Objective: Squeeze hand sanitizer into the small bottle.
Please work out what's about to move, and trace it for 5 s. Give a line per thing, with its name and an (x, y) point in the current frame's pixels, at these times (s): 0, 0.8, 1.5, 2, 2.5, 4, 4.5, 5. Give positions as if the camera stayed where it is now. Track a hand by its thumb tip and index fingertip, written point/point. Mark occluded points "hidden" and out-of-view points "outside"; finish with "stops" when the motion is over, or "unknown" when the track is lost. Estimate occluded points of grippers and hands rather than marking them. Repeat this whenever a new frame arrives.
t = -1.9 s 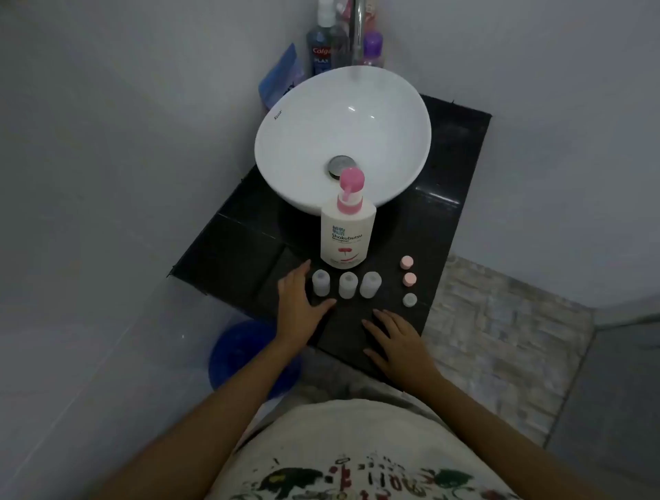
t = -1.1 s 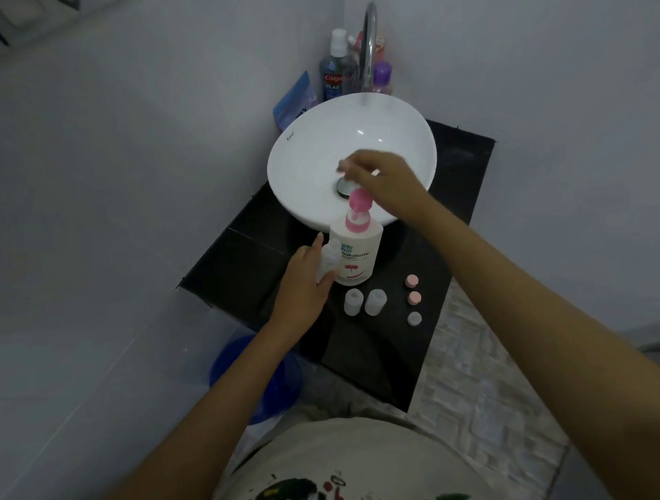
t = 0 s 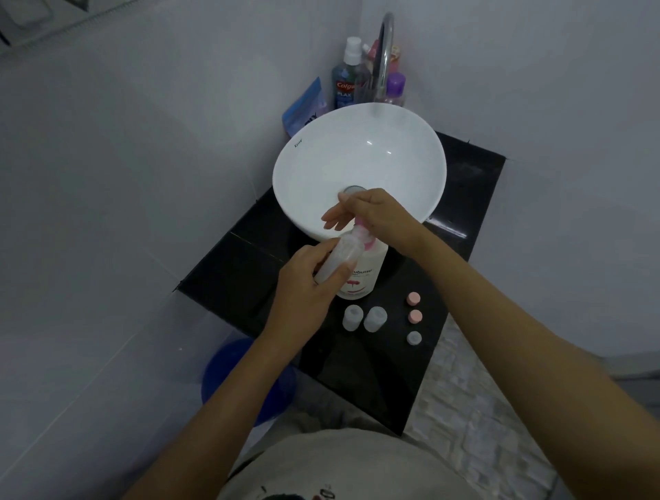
small translucent bottle: (340, 257) (324, 260) (322, 255) (318, 255) (315, 260) (318, 256) (315, 256) (318, 251)
left hand: (349, 258)/(346, 234) (336, 264)/(329, 235) (335, 261)/(328, 228) (332, 264)/(325, 230) (328, 268)/(320, 235) (333, 264)/(326, 232) stops

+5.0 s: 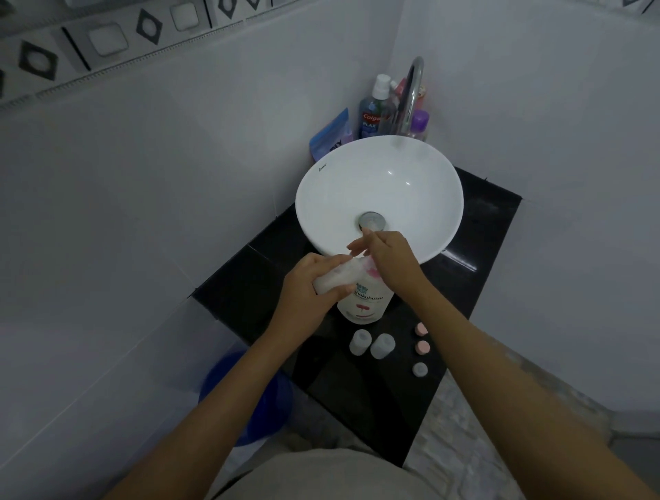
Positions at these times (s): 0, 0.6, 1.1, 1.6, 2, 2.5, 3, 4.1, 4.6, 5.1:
small translucent bottle: (339, 275) (337, 276) (332, 309) (339, 336) stops
small translucent bottle: (360, 342) (360, 342) (360, 342) (360, 342) (366, 343) (350, 291) (347, 283) (350, 272) (352, 269) (351, 263)
left hand: (353, 283)/(348, 251) (348, 284)/(343, 257) (340, 319)/(338, 297) (355, 350)/(347, 309) (370, 342)/(365, 322) (357, 289)/(348, 264) (355, 278)/(347, 253) (358, 277)/(352, 256) (361, 276)/(356, 254) (363, 266)/(357, 245)
right hand: (365, 228)/(348, 248) (365, 222)/(348, 241) (366, 215)/(349, 236) (366, 224)/(347, 245) (372, 225)/(353, 245) (372, 222)/(353, 242) (368, 220)/(350, 240) (363, 230)/(346, 252) (366, 226)/(348, 250) (373, 213)/(350, 235)

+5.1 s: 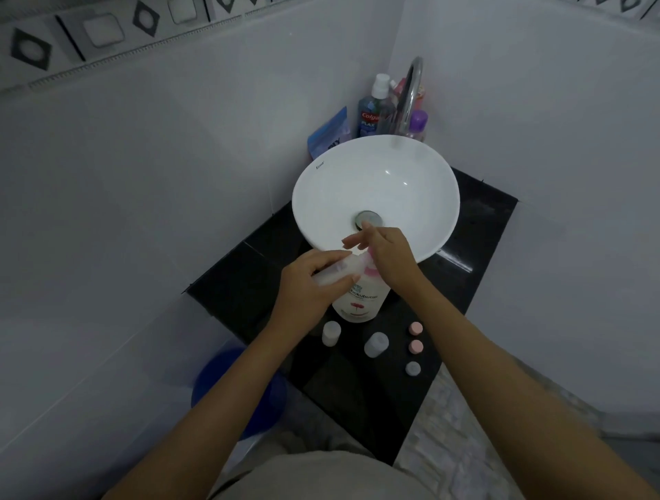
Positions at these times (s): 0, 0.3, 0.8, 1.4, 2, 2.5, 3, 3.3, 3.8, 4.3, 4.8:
small translucent bottle: (340, 269) (336, 274) (337, 275) (335, 272) (337, 267) (341, 277) (336, 273) (337, 263) (323, 249) (350, 344) (349, 345)
left hand: (354, 272)/(349, 251) (350, 278)/(345, 255) (350, 280)/(347, 257) (349, 276)/(346, 253) (350, 271)/(345, 247) (352, 284)/(346, 258) (350, 277)/(346, 251) (346, 270)/(343, 245) (335, 255)/(327, 230) (358, 351)/(354, 326) (357, 352)/(355, 326)
right hand: (365, 220)/(343, 241) (360, 225)/(342, 245) (361, 227)/(343, 246) (359, 225)/(342, 245) (362, 223)/(342, 242) (362, 230)/(348, 253) (358, 229)/(342, 250) (360, 231)/(343, 248) (358, 230)/(343, 253) stops

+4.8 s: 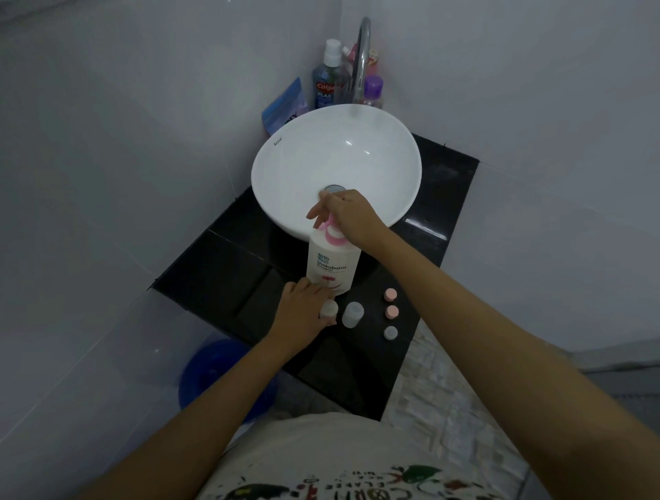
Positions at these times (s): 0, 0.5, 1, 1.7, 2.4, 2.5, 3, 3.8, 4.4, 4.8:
small translucent bottle: (353, 314) (355, 313) (351, 299) (291, 246) (297, 238) (297, 235) (298, 239) (296, 228) (297, 233) (293, 237)
left hand: (337, 316)/(333, 292) (365, 321)/(358, 290) (358, 305)/(351, 281) (312, 251)/(303, 226) (319, 244)/(306, 217) (319, 243)/(308, 216) (319, 249)/(309, 223) (319, 239)/(309, 212) (318, 244)/(309, 216) (317, 247)/(305, 225)
right hand: (322, 192)/(308, 219) (324, 193)/(310, 220) (332, 196)/(317, 220) (320, 188)/(308, 209) (323, 186)/(308, 210) (324, 185)/(308, 209) (322, 180)/(306, 209) (324, 175)/(307, 203) (322, 186)/(307, 212) (321, 186)/(305, 212)

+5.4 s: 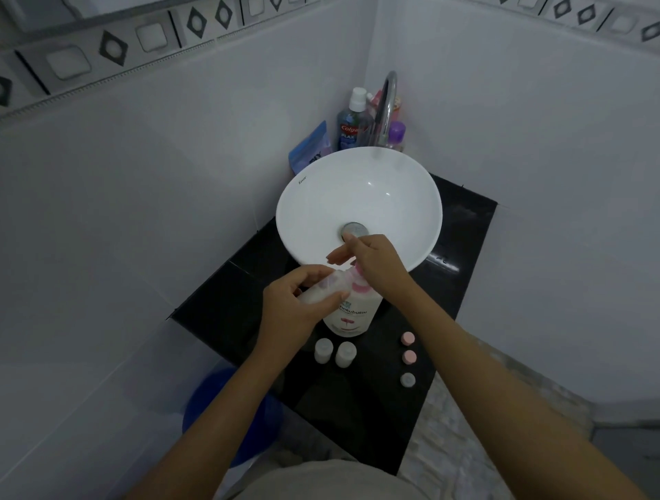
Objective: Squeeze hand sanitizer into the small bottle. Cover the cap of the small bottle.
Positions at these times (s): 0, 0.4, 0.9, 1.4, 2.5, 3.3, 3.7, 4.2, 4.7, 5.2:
small translucent bottle: (326, 288) (328, 288) (328, 289) (331, 293) (318, 293) (320, 348) (320, 356) (336, 356) (341, 363) (342, 365)
small pink cap: (407, 339) (407, 339) (407, 339) (407, 339) (407, 339) (408, 340) (412, 340) (383, 349) (376, 359) (378, 362)
left hand: (344, 289)/(336, 269) (345, 291)/(336, 273) (345, 292)/(335, 273) (347, 298)/(337, 279) (332, 297)/(322, 276) (330, 349)/(323, 327) (327, 357)/(325, 334) (345, 359)/(339, 336) (351, 365)/(352, 342) (352, 365)/(354, 340)
right hand: (348, 232)/(330, 255) (344, 237)/(329, 261) (344, 238)/(330, 265) (349, 245)/(331, 271) (364, 221)/(346, 240) (402, 328)/(413, 334) (408, 338)/(416, 342) (383, 348)/(377, 333) (370, 339)/(374, 350) (376, 352)/(373, 341)

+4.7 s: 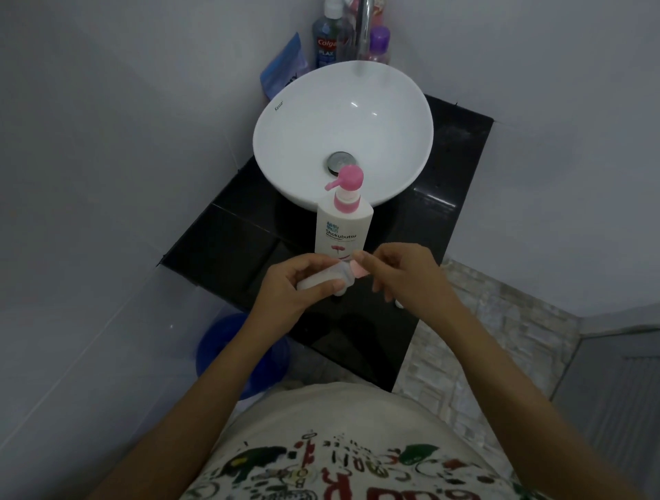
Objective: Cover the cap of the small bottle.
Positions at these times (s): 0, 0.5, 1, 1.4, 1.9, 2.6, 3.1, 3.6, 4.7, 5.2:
small translucent bottle: (340, 292) (340, 292) (340, 292) (340, 292) (340, 292) (340, 292) (334, 276) (319, 274) (325, 287) (324, 287)
small translucent bottle: (325, 277) (325, 277) (326, 284) (325, 294) (333, 310) (359, 286) stops
small pink cap: (359, 268) (360, 268) (364, 277) (361, 288) (366, 304) (361, 274) (363, 278) (363, 278) hidden hidden
small pink cap: (401, 278) (401, 278) (401, 278) (401, 278) (401, 278) hidden hidden (404, 282) (363, 273) (361, 275)
left hand: (338, 283)/(338, 262) (338, 282)/(339, 259) (344, 288)/(344, 264) (344, 298)/(344, 276) (353, 319)/(347, 293) (343, 296)/(338, 264) (340, 280)/(331, 263) (324, 282)/(321, 257) (337, 288)/(343, 267) (337, 286)/(341, 265)
right hand: (355, 254)/(361, 266) (361, 265)/(358, 256) (364, 259)/(365, 277) (363, 271)/(363, 288) (369, 293)/(363, 299) (359, 272)/(361, 268) (376, 267)/(387, 246) (402, 286)/(409, 276) (362, 277)/(364, 261) (360, 265)/(361, 264)

